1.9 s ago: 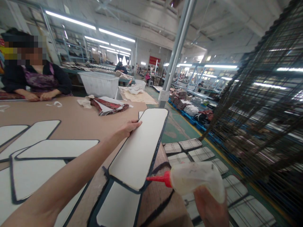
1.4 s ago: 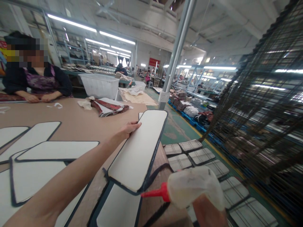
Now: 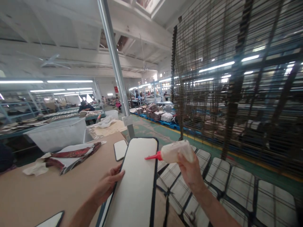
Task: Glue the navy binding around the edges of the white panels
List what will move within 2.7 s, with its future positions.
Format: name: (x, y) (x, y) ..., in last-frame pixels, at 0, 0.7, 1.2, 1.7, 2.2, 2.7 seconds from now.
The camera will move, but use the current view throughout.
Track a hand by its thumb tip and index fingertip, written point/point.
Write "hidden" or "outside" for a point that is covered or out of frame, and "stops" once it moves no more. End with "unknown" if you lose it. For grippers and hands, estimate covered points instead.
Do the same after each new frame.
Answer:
squeeze glue bottle with red nozzle: (174, 152) (183, 154) (160, 150) (143, 181) (140, 185) (144, 177)
long white panel with navy binding: (136, 182) (145, 186) (127, 182) (121, 179) (120, 182) (117, 186)
left hand: (128, 172)/(130, 162) (138, 177)/(141, 167) (120, 174)/(127, 166) (117, 169)/(124, 163) (118, 170)/(123, 164) (114, 173)/(120, 165)
right hand: (178, 154)/(181, 146) (188, 152)/(188, 146) (162, 149)/(167, 142) (147, 177)/(151, 163) (143, 179)/(150, 165) (146, 176)/(153, 163)

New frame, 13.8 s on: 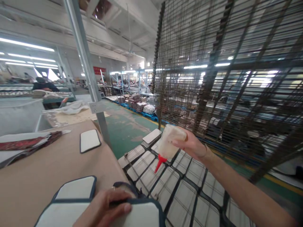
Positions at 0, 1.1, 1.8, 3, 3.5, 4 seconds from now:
squeeze glue bottle with red nozzle: (169, 143) (143, 150) (141, 151) (143, 154) stops
long white panel with navy binding: (135, 217) (52, 218) outside outside outside (28, 224)
left hand: (131, 206)/(131, 213) (95, 193)/(95, 198) (89, 202)/(94, 206) (89, 206)/(91, 212) (83, 190)/(78, 198) (81, 176)/(70, 185)
right hand: (173, 143)/(170, 132) (151, 148)/(143, 134) (146, 150)/(140, 133) (149, 151)/(142, 133) (152, 153)/(149, 131) (151, 155)/(149, 133)

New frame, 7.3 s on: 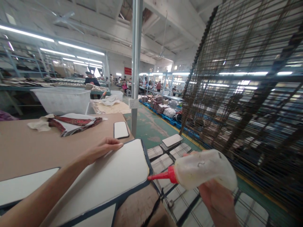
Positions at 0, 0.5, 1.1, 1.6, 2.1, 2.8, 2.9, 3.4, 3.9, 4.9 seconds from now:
squeeze glue bottle with red nozzle: (201, 169) (195, 156) (188, 151) (184, 153) (181, 156) (178, 159) (178, 160) (178, 161) (177, 164) (176, 174)
long white panel with navy binding: (104, 182) (117, 176) (123, 173) (120, 177) (117, 181) (115, 185) (115, 185) (116, 183) (118, 181) (117, 173)
left hand: (124, 146)/(121, 152) (125, 149)/(122, 155) (123, 152)/(123, 157) (123, 152)/(123, 154) (124, 148)/(124, 152) (126, 144)/(124, 148) (126, 143)/(124, 147) (126, 140)/(125, 144) (126, 137)/(128, 140) (118, 136)/(122, 138)
right hand: (207, 174)/(210, 149) (200, 158)/(207, 146) (193, 152)/(198, 142) (188, 154)/(191, 144) (186, 157)/(189, 142) (183, 161)/(185, 146) (183, 161)/(185, 147) (181, 163)/(185, 148) (180, 167)/(186, 152) (177, 178)/(178, 152)

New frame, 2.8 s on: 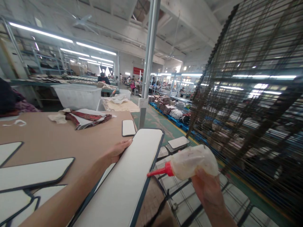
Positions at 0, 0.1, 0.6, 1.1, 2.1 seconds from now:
squeeze glue bottle with red nozzle: (192, 162) (192, 162) (191, 163) (189, 167) (188, 177)
long white panel with navy binding: (126, 180) (126, 180) (127, 178) (128, 177) (126, 169)
left hand: (137, 142)/(135, 145) (137, 141)/(135, 145) (137, 138)/(136, 142) (137, 135)/(138, 138) (129, 134)/(133, 136)
right hand: (198, 164)/(200, 149) (198, 164)/(199, 150) (195, 166)/(198, 152) (193, 170)/(200, 155) (191, 181)/(190, 155)

